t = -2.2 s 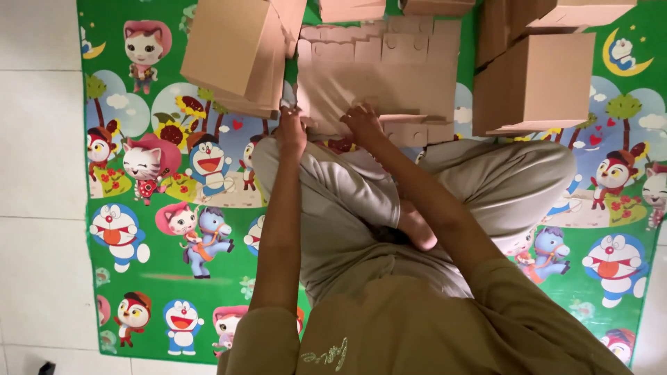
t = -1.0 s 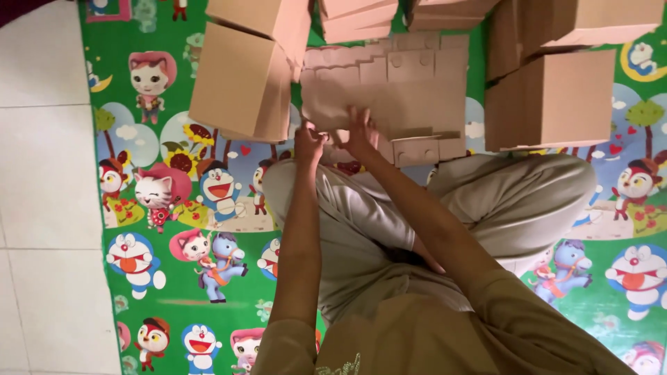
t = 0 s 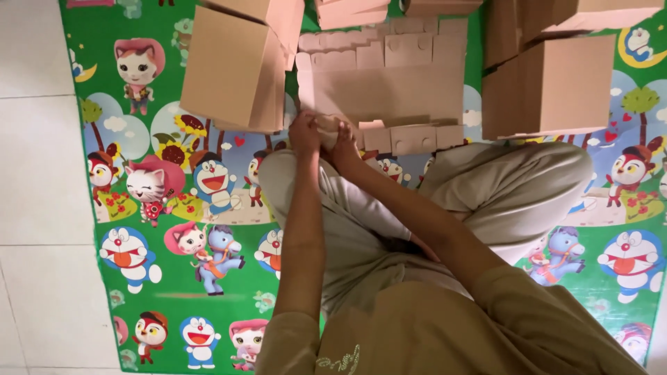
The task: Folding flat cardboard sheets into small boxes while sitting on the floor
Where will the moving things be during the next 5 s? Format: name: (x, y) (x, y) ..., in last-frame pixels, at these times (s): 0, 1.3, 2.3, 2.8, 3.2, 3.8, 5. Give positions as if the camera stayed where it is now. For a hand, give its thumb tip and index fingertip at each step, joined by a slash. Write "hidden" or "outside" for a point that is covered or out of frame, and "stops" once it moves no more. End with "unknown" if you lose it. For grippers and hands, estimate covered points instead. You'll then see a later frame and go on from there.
die-cut brown cardboard box sheet: (380, 96) (358, 114) (362, 90) (362, 92) (369, 90) stops
left hand: (316, 120)/(314, 115) (379, 100)/(382, 59) (353, 99)/(349, 59) (356, 107)/(352, 73) (370, 114)/(362, 73) (357, 100)/(348, 66) (309, 79)/(294, 61)
right hand: (321, 150)/(334, 128) (422, 99)/(421, 59) (410, 123)/(390, 78) (401, 105)/(394, 69) (382, 105)/(379, 73) (379, 109)/(372, 85) (375, 110)/(369, 84)

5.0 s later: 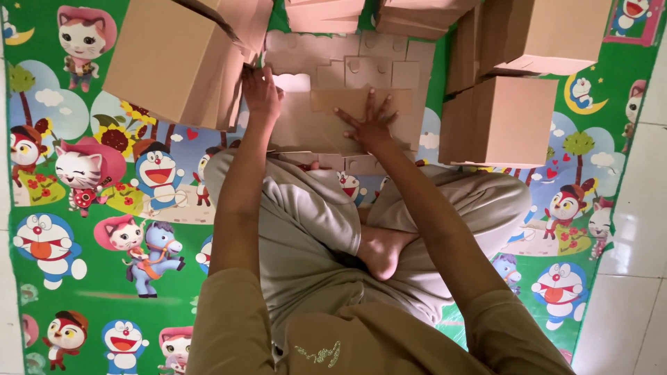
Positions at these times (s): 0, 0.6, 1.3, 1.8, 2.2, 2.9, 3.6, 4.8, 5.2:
die-cut brown cardboard box sheet: (338, 117) (336, 117) (334, 113) (340, 111) (340, 113) (346, 120) (404, 126) (385, 203) (422, 178)
left hand: (280, 92)/(266, 73) (283, 108)/(278, 97) (321, 125)/(299, 88) (324, 124)/(275, 89) (325, 127)/(275, 89) (362, 118)/(357, 100) (406, 175)/(401, 165) (419, 241)/(414, 225) (460, 240)/(459, 231)
right hand: (342, 132)/(339, 106) (343, 131)/(338, 107) (345, 130)/(334, 97) (352, 129)/(332, 84) (352, 135)/(325, 86) (381, 154)/(391, 167) (438, 190)/(440, 188) (422, 245)/(433, 240) (430, 229)/(444, 229)

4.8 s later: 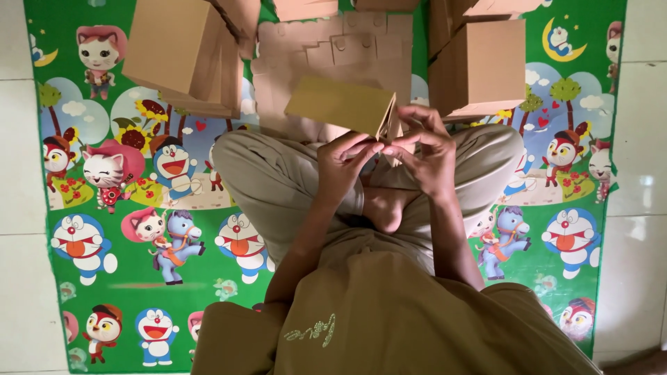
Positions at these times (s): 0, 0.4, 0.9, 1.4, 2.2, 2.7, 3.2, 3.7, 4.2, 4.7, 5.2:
die-cut brown cardboard box sheet: (344, 109) (372, 79) (340, 66) (344, 93) (334, 91) (337, 91) (340, 86) (342, 82) (342, 85) (342, 77) (344, 83)
left hand: (381, 145)/(375, 129) (414, 131)/(412, 121) (333, 135)/(331, 136) (376, 163)/(367, 157) (359, 146)/(352, 142) (358, 153)/(353, 140) (361, 149)/(358, 135) (362, 141)/(359, 133) (363, 149)/(360, 144) (377, 80)/(364, 79) (364, 119)/(362, 116)
right hand: (382, 144)/(391, 137) (390, 132)/(403, 131) (407, 130)/(410, 127) (365, 147)/(374, 139) (368, 146)/(369, 142) (364, 148)/(366, 145) (365, 145)/(365, 143) (364, 145)/(365, 142) (360, 146)/(362, 146) (366, 121)/(372, 118) (368, 117)/(373, 118)

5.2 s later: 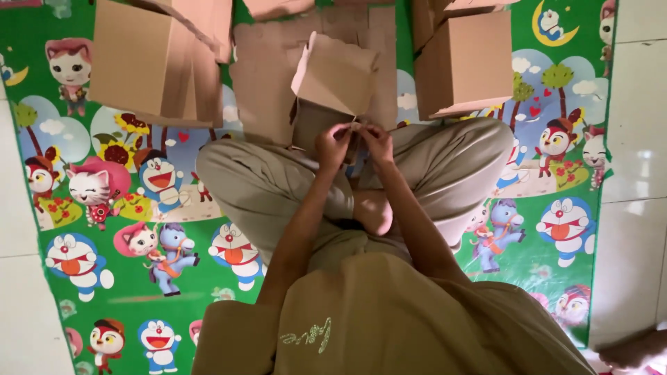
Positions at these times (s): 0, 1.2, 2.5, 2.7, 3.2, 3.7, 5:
die-cut brown cardboard box sheet: (331, 94) (334, 108) (329, 112) (328, 112) (328, 112) (321, 108) (332, 102)
left hand: (353, 130)/(352, 127) (338, 138)/(352, 128) (341, 145)/(335, 142) (336, 147)/(341, 142) (336, 150)/(334, 149) (326, 142)/(328, 141) (352, 134)/(354, 130)
right hand: (359, 126)/(364, 127) (351, 132)/(359, 134) (351, 149)/(351, 154) (357, 139)/(368, 150) (374, 140)/(374, 144) (357, 135)/(358, 142) (362, 135)/(365, 137)

